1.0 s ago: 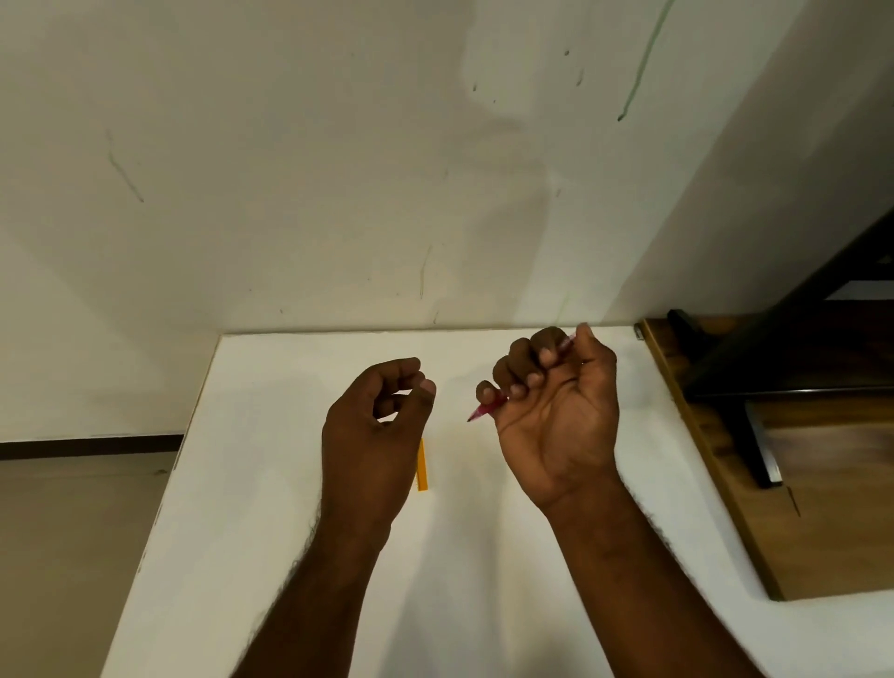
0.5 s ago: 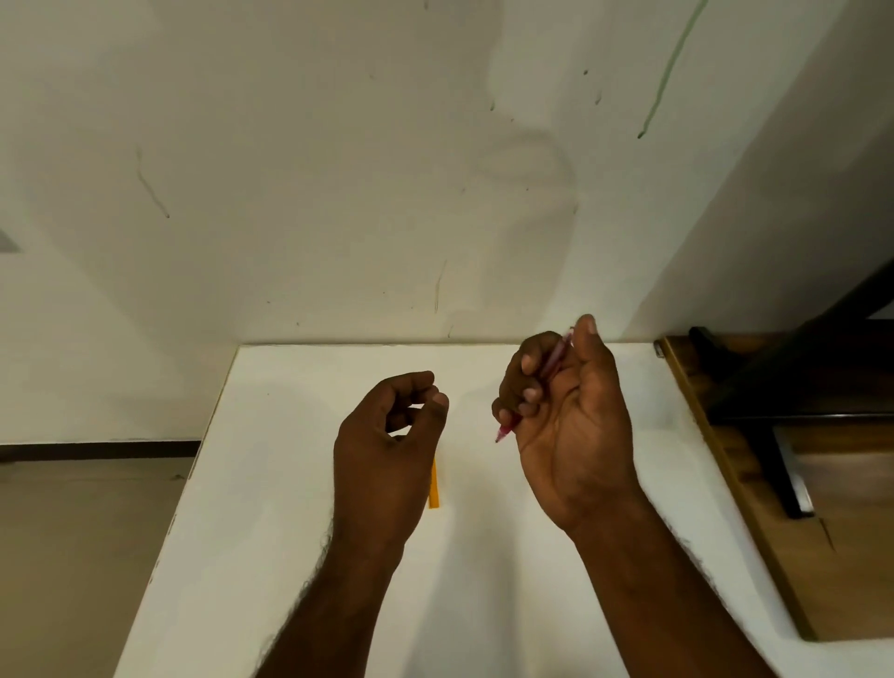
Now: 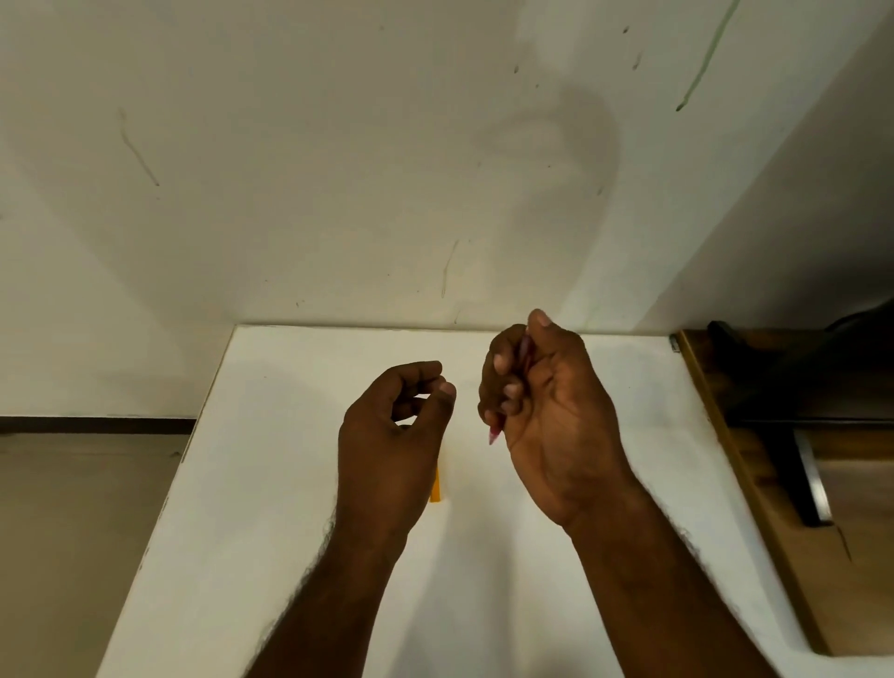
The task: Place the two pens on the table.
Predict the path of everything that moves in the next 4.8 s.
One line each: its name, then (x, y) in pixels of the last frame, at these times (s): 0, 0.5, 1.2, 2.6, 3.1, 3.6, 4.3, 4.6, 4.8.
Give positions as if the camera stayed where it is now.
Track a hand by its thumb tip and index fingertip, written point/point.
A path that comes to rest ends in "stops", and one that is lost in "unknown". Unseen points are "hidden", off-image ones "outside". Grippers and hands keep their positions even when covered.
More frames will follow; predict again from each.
pink mechanical pencil: (514, 384) (524, 384) (555, 381) (568, 378) (571, 378) (568, 380) stops
left hand: (441, 381)/(437, 363) (438, 384)/(437, 367) (432, 385)/(429, 370) (445, 383)/(443, 369) (445, 382)/(442, 366) (446, 385)/(442, 368) (447, 392)/(445, 374) (453, 404)/(452, 377) (463, 419)/(458, 382)
right hand: (529, 320)/(494, 376) (543, 329)/(506, 378) (615, 327)/(578, 364) (628, 324)/(598, 358) (629, 325)/(601, 358) (631, 329)/(598, 358) (623, 337)/(595, 365) stops

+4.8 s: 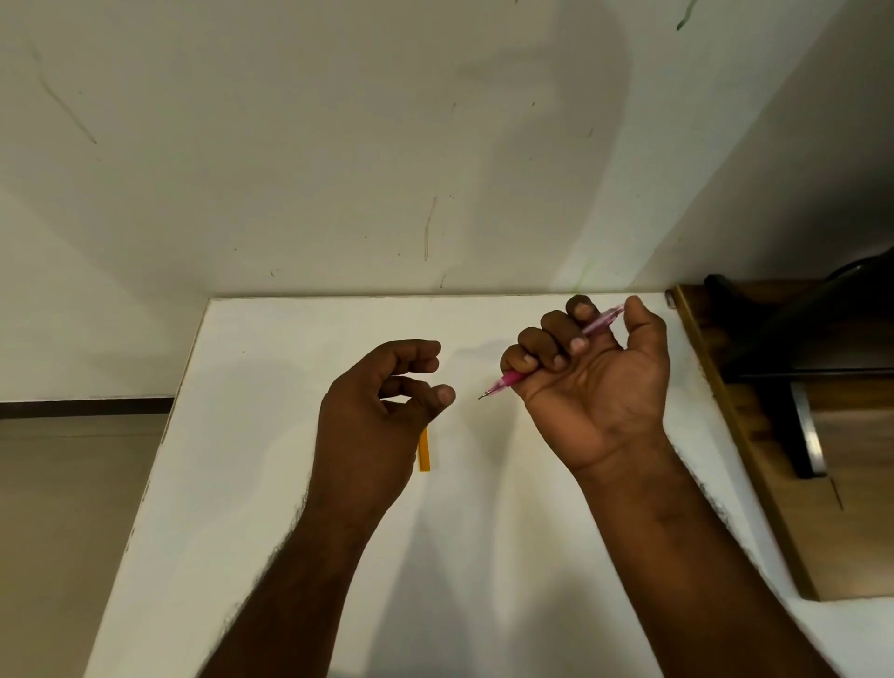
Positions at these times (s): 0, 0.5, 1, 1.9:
pink mechanical pencil: (553, 351) (548, 353) (546, 354) (525, 362)
left hand: (444, 391)/(437, 351) (453, 399)/(443, 352) (460, 398)/(448, 355) (425, 428)/(425, 394)
right hand: (615, 300)/(583, 323) (612, 301)/(586, 327) (608, 300)/(584, 326) (525, 339)/(500, 320)

